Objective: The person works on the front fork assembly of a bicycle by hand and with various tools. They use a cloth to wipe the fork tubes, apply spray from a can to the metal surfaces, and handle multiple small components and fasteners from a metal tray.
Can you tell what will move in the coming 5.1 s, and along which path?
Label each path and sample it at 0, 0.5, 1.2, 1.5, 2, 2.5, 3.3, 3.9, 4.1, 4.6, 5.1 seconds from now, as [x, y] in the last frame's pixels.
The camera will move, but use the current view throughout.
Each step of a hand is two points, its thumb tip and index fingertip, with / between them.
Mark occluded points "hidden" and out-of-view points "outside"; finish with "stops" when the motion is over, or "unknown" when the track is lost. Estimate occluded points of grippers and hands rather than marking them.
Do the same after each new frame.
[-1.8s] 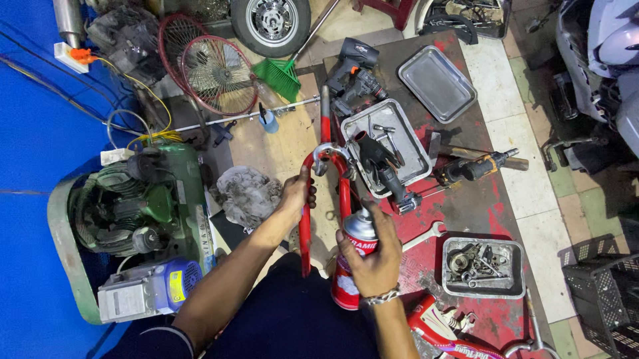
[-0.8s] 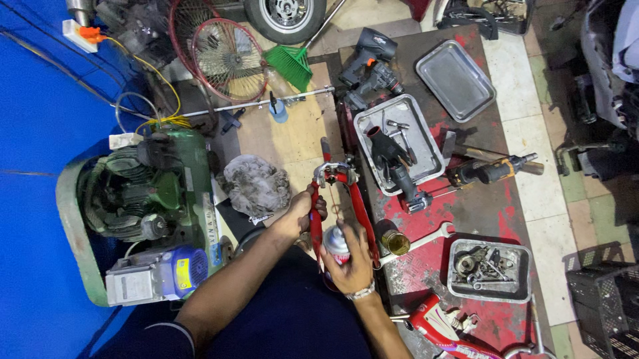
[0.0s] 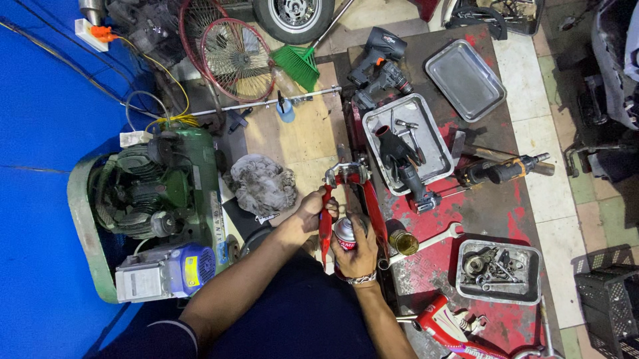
red bicycle fork with brake caliper: [344, 174] [346, 176] [344, 162] [337, 139] [338, 133] [340, 140] [352, 163] [336, 163] [333, 169] [435, 240] outside
red aerosol spray can: [345, 234] [349, 236] [350, 254] [356, 272] [376, 243] [378, 240] [457, 234] [439, 225] [458, 215] stops
left hand: [326, 186]/[342, 192] [327, 189]/[342, 195] [322, 177]/[331, 186] [313, 154]/[321, 170] [312, 155]/[319, 168] [315, 161]/[319, 175] [331, 185]/[324, 193] [321, 191]/[321, 201] [314, 195]/[315, 205] [388, 245]/[382, 253] outside
right hand: [333, 235]/[352, 213] [335, 235]/[354, 216] [333, 253]/[351, 231] [337, 271]/[357, 245] [363, 225]/[393, 203] [362, 222]/[391, 199] [431, 229]/[460, 229] [417, 232]/[453, 230] [410, 242]/[447, 248] [375, 340]/[381, 335] outside

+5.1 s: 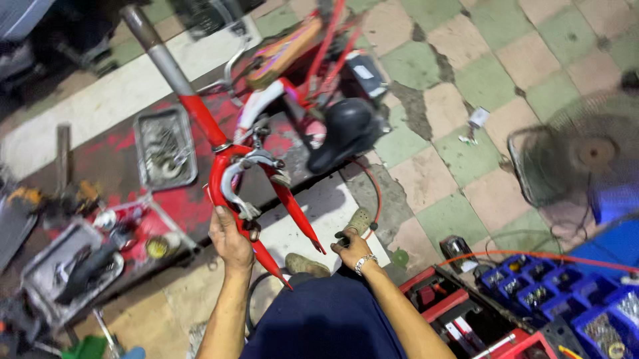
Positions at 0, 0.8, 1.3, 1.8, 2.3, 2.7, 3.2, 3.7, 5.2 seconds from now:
red bicycle fork with brake caliper: [228, 155] [396, 179] [373, 169] [378, 169] [378, 143] [400, 180] stops
orange air hose: [377, 191] [377, 191] [369, 207] [424, 201] [382, 190] [371, 184] [347, 173] [375, 253] [374, 245]
metal air blow gun: hidden hidden hidden hidden hidden hidden hidden [349, 326] [374, 296]
left hand: [219, 209]/[238, 204] [386, 180]/[379, 185] [362, 172]/[359, 182] [365, 170]/[362, 180] [363, 142]/[357, 151] [361, 149]/[352, 144] [393, 159]/[389, 164] [344, 232]/[339, 230] [353, 270]/[350, 268]
right hand: [332, 246]/[337, 236] [393, 206]/[398, 205] [379, 192]/[375, 200] [417, 257]/[411, 262] [384, 226]/[381, 232] [368, 221]/[364, 225] [349, 196]/[347, 196] [369, 226]/[368, 223] [361, 288]/[358, 289]

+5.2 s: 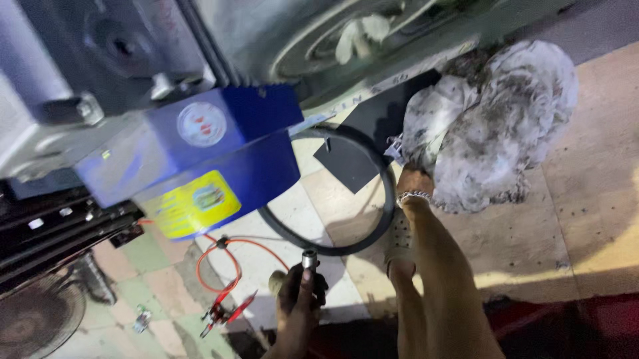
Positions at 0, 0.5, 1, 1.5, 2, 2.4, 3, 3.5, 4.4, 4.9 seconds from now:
red bicycle fork with brake caliper: [217, 311] [217, 311] [217, 311] [217, 311] [217, 311] [217, 311] [217, 311] [217, 311] [116, 220] [12, 207]
orange air hose: [245, 242] [246, 259] [188, 272] [156, 325] outside outside outside [250, 219] outside outside
metal air blow gun: [396, 150] [387, 155] [385, 213] outside hidden hidden [2, 134] [332, 224] outside outside
left hand: [306, 272]/[316, 270] [306, 283]/[313, 275] [283, 296]/[276, 267] outside unknown
right hand: [397, 176]/[404, 178] [391, 163]/[399, 155] [376, 217]/[386, 220] outside unknown

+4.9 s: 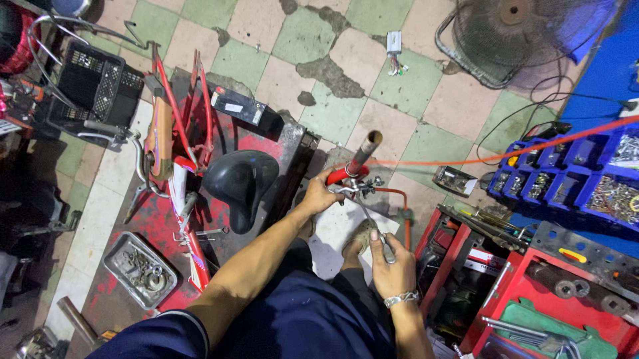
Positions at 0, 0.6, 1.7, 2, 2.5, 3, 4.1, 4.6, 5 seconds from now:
red bicycle fork with brake caliper: [350, 175] [358, 166] [356, 165] [357, 160] [357, 160] [357, 157] [355, 154] [356, 157] [346, 149]
orange air hose: [404, 199] [408, 210] [409, 204] [411, 209] [408, 211] [412, 212] [412, 208] stops
metal air blow gun: [382, 242] [397, 232] [401, 235] [395, 230] [400, 232] [397, 231] [394, 231] [397, 230] [400, 234]
left hand: [344, 195]/[338, 170] [349, 191]/[345, 172] [351, 192]/[348, 169] [351, 192]/[352, 170] [352, 193]/[354, 171] [355, 189]/[354, 172] [354, 186]/[355, 168] [352, 188]/[351, 163] [349, 181]/[348, 167]
right hand: [373, 232]/[387, 230] [386, 224]/[404, 223] [391, 225]/[400, 228] [384, 219]/[391, 225] [390, 222]/[408, 225] [388, 221]/[394, 228] [381, 218]/[395, 220] [382, 218]/[392, 223] [386, 221]/[403, 221]

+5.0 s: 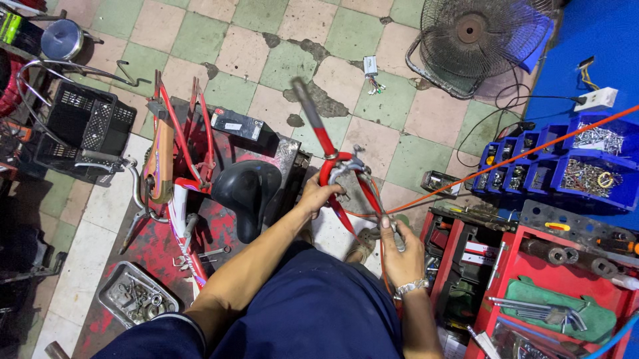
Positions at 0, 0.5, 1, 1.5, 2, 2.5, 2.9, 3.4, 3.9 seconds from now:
red bicycle fork with brake caliper: [334, 161] [336, 179] [333, 177] [335, 166] [348, 164] [341, 169] [341, 176] [324, 184] [307, 229]
orange air hose: [399, 208] [403, 208] [399, 208] [401, 210] [425, 209] [386, 195] [374, 199] stops
metal air blow gun: [395, 234] [368, 223] [370, 218] [378, 233] [401, 222] [408, 217] [405, 207] [375, 185] [375, 185]
left hand: [341, 190]/[337, 177] [341, 178]/[338, 191] [340, 180]/[336, 192] [344, 177]/[338, 181] [353, 189]/[345, 180] [352, 191]/[339, 183] [355, 192]/[340, 191] [343, 197]/[324, 196] [322, 246]/[303, 240]
right hand: [382, 223]/[397, 222] [358, 215]/[369, 216] [357, 208]/[374, 208] [357, 221]/[373, 220] [383, 208]/[393, 208] [402, 203]/[410, 199] [402, 166]/[407, 165] [370, 187]/[366, 184] [321, 235]/[319, 230]

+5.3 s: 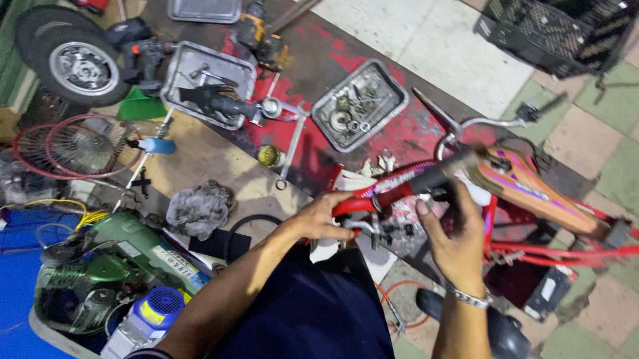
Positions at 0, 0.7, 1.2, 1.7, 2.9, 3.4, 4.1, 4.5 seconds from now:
red bicycle fork with brake caliper: [374, 199] [373, 177] [386, 166] [370, 160] [325, 144] [329, 154] [330, 156] [333, 142]
small metal bearing ring: hidden hidden [347, 122] [346, 125] [294, 113] [303, 139] [306, 142] hidden
left hand: [348, 238]/[353, 197] [337, 151]/[334, 146] [354, 128]/[343, 121] [352, 132]/[342, 119] [298, 124]/[299, 111] [310, 154]/[317, 126] [316, 154]/[324, 133] [323, 152]/[332, 125]
right hand: [420, 209]/[435, 187] [378, 199]/[397, 190] [381, 185]/[401, 178] [372, 176]/[391, 169] [327, 156]/[342, 148] [327, 159]/[338, 144] [326, 171]/[354, 141] [328, 150]/[343, 130]

